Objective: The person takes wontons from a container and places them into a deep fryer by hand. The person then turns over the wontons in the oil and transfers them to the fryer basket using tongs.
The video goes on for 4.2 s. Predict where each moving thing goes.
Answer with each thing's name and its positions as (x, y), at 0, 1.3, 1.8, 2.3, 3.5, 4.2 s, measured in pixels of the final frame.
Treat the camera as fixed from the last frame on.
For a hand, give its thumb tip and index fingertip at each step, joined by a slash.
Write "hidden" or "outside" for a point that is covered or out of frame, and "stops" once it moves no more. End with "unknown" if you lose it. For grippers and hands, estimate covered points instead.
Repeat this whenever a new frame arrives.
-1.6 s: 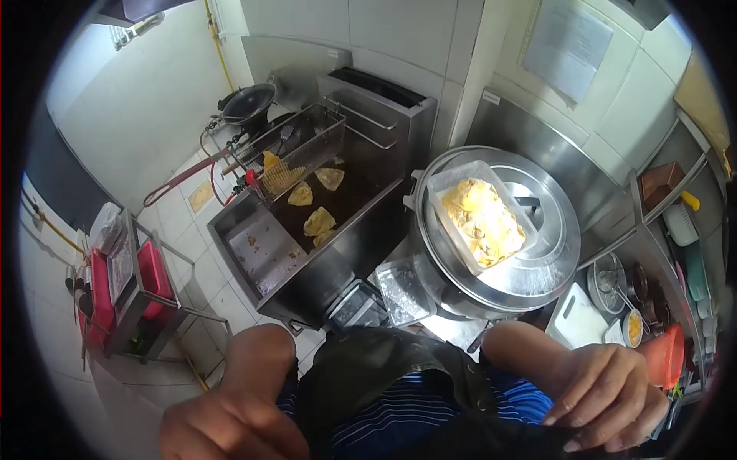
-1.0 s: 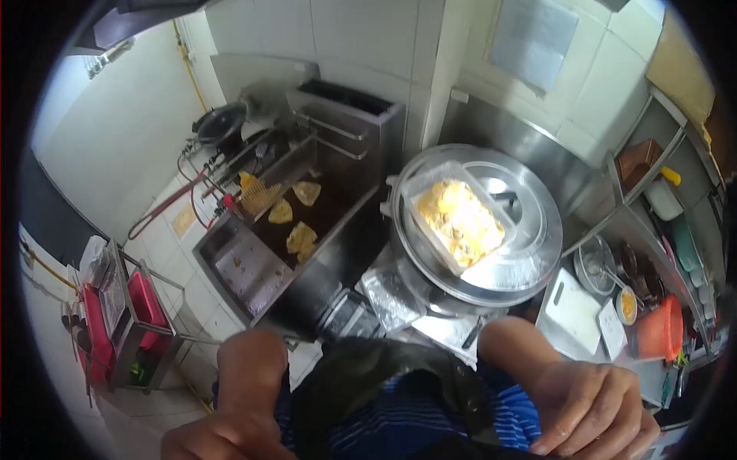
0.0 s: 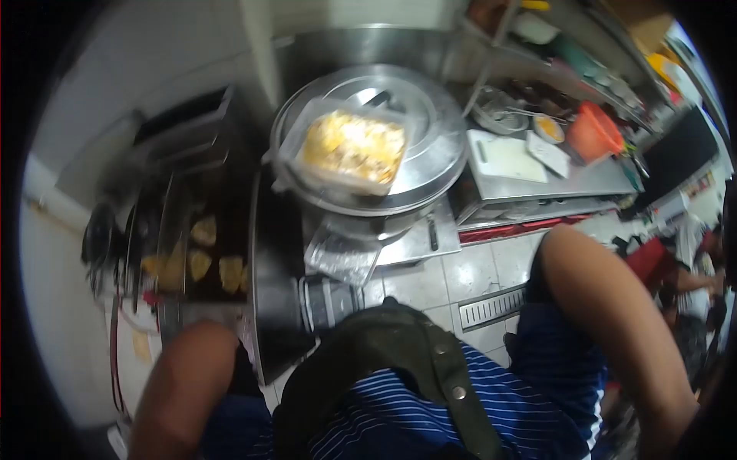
red-handled metal tongs: (168, 259) (168, 259) (168, 259) (154, 256) (214, 238) (215, 227)
yellow triangular wonton: (204, 230) (204, 230) (204, 230) hidden (197, 254) (191, 260)

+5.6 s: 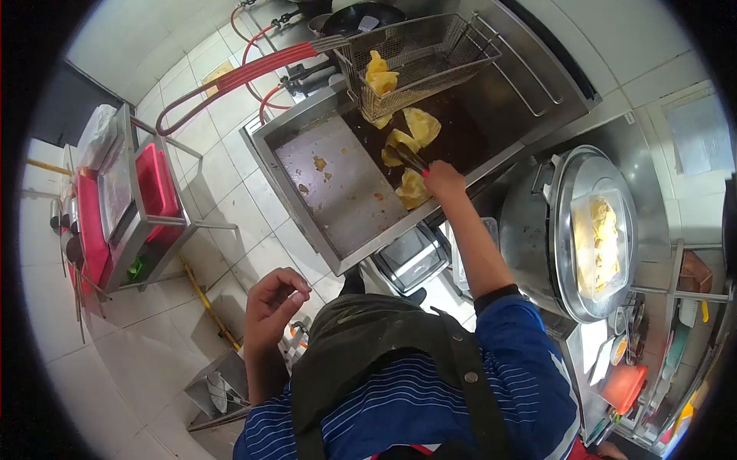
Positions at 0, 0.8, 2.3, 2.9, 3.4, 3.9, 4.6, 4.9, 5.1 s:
red-handled metal tongs: (415, 162) (396, 142) (440, 187) (448, 179) (456, 208) (446, 205) (489, 182) (399, 109) (408, 104)
yellow folded wonton: (398, 147) (405, 130) (411, 103) stops
yellow folded wonton: (413, 189) (413, 189) (412, 186) (417, 166) (433, 169) (428, 158) (432, 145) stops
left hand: (302, 298)/(303, 291) (274, 309)/(274, 302) (269, 306)/(270, 301) (283, 294)/(279, 294) (479, 306)/(476, 303) (493, 309)/(490, 302) (420, 320)/(420, 312) (362, 336)/(360, 324) (326, 335)/(323, 326)
right hand: (430, 176)/(433, 175) (406, 158)/(408, 155) (458, 199)/(466, 184) (462, 200)/(467, 194) (466, 239)/(467, 233) (461, 235)/(463, 220) (520, 252)/(526, 223) (431, 144)/(434, 138) (378, 108)/(380, 103)

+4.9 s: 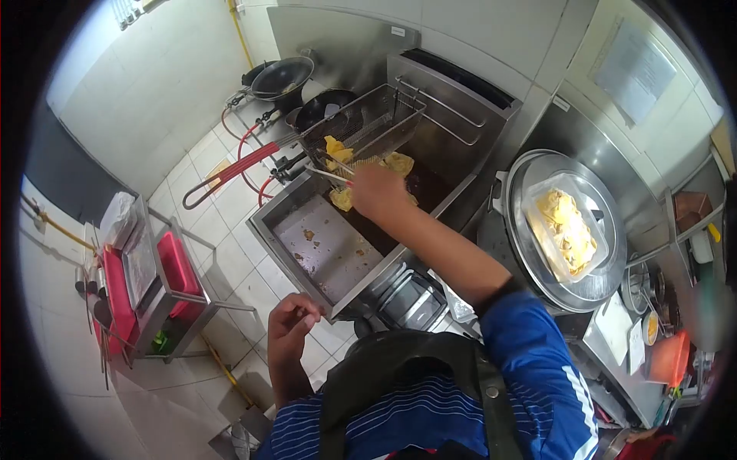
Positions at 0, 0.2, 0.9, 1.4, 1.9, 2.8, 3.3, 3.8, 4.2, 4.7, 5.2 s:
red-handled metal tongs: (340, 175) (346, 170) (367, 155) stops
yellow folded wonton: hidden hidden (578, 240) (559, 218) (556, 203) (435, 186) (390, 198) (411, 193) stops
left hand: (316, 320)/(315, 314) (294, 325)/(293, 320) (436, 313)/(433, 304) (444, 322)/(441, 313) (401, 278)/(397, 270) (362, 282)/(361, 274) (335, 261)/(333, 254) (373, 275)/(370, 269) (450, 280)/(441, 269) (449, 286)/(441, 277) (432, 280)/(425, 270)
right hand: (358, 192)/(362, 187) (325, 178)/(327, 174) (588, 237)/(589, 232) (569, 223)/(568, 214) (576, 204)/(577, 201) (446, 168)/(442, 165) (396, 187)/(393, 184) (585, 183)/(583, 172) (587, 259)/(591, 254) (575, 246)/(578, 245) (576, 246)/(576, 245)

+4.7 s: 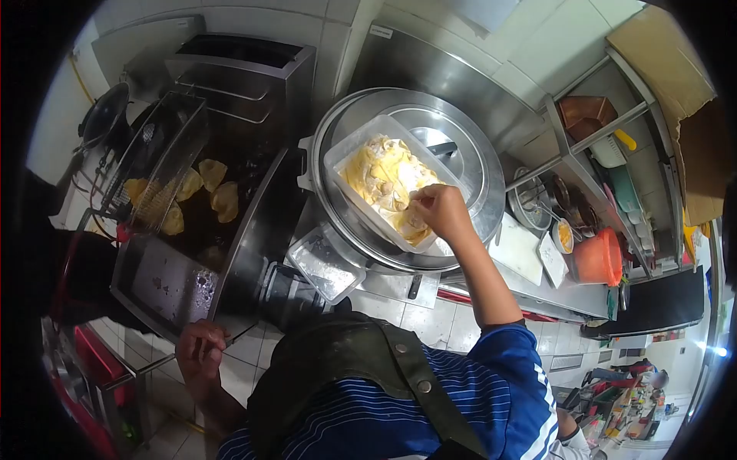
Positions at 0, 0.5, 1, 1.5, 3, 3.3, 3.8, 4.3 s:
red-handled metal tongs: (147, 200) (147, 200) (147, 200) (147, 200) (126, 201) (117, 251) (191, 210) (193, 223)
yellow folded wonton: (410, 214) (415, 212) (442, 193) (279, 225) hidden (111, 273) (175, 212) (175, 232)
left hand: (216, 353)/(212, 338) (199, 350)/(194, 337) (188, 355)/(185, 342) (175, 375)/(171, 362) (157, 387)/(154, 379) (168, 389)/(166, 380) (176, 380)/(172, 374) (177, 395)/(169, 386)
right hand: (412, 206)/(418, 202) (416, 204)/(417, 202) (463, 171)/(463, 173) (303, 191)/(304, 191) (131, 238)/(128, 230) (159, 243)/(160, 214) (210, 216)/(217, 211) (212, 226)/(218, 218)

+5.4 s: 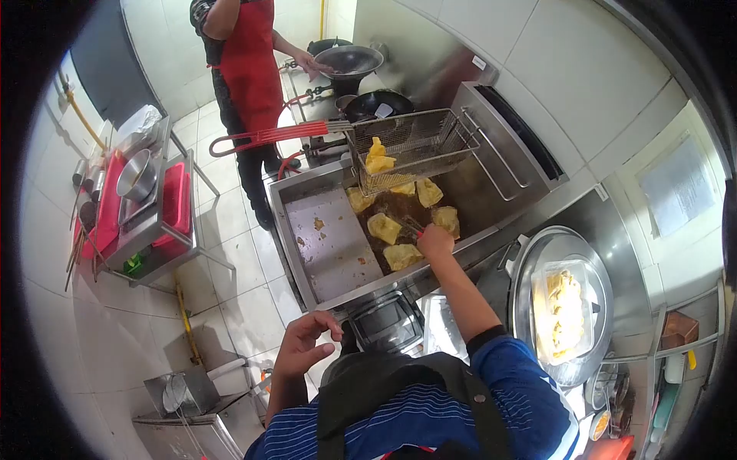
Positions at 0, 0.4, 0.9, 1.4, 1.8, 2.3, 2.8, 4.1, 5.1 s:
red-handled metal tongs: (409, 227) (411, 236) (414, 225) (396, 216) (383, 215) (386, 215) (440, 237) (423, 127) (457, 197)
yellow triangular wonton: (360, 199) (360, 199) (360, 199) (360, 199) (360, 199) (359, 198) (406, 218) (389, 160) (382, 159)
yellow folded wonton: (385, 228) (398, 214) (407, 201) stops
left hand: (334, 350)/(335, 332) (339, 353)/(342, 333) (342, 351)/(348, 332) (351, 344)/(357, 328) (345, 337)/(353, 323) (339, 330)/(347, 317) (365, 321)/(375, 309) (365, 329)/(377, 317) (374, 313)/(384, 301)
right hand: (423, 239)/(428, 239) (425, 242)/(430, 243) (428, 234)/(434, 233) (407, 228)/(418, 228) (390, 230)/(400, 230) (393, 226)/(399, 234) (457, 261)/(466, 258) (462, 118)/(460, 111) (496, 196)/(496, 181)

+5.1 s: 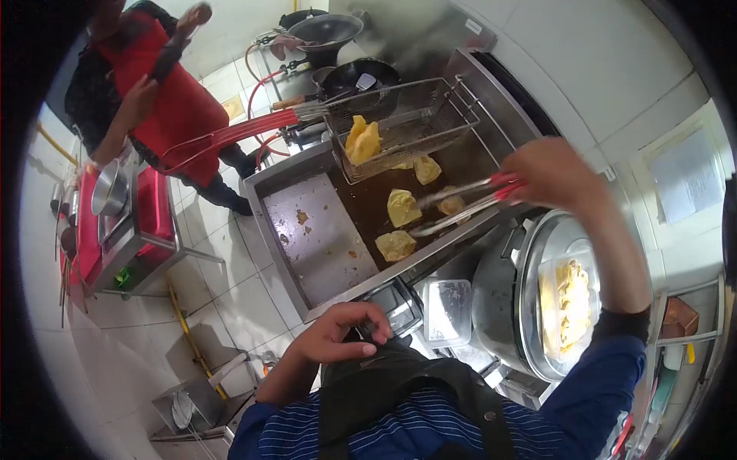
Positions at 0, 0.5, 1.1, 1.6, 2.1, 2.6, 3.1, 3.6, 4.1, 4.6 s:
red-handled metal tongs: (466, 202) (418, 219) (451, 210) (431, 215) (440, 183) (439, 176) (444, 180) (505, 188) (502, 130) (426, 120)
yellow triangular wonton: (426, 170) (426, 170) (426, 170) (426, 170) (426, 170) (426, 170) (428, 163) (453, 181) (405, 115) (375, 135)
yellow folded wonton: (395, 245) (392, 241) (378, 235) (391, 238) (389, 214) stops
left hand: (371, 352)/(383, 336) (362, 351)/(373, 335) (367, 340)/(376, 324) (371, 346)/(379, 329) (360, 357)/(369, 338) (338, 359)/(344, 342) (327, 348)/(334, 327) (338, 357)/(345, 337) (355, 358)/(364, 337) (327, 353)/(333, 333)
right hand: (512, 196)/(511, 177) (445, 213)/(440, 200) (464, 207)/(471, 196) (457, 209)/(459, 199) (466, 191)/(471, 176) (460, 190)/(468, 184) (459, 193)/(459, 191) (538, 204)/(543, 203) (548, 160)/(552, 148) (471, 127)/(472, 118)

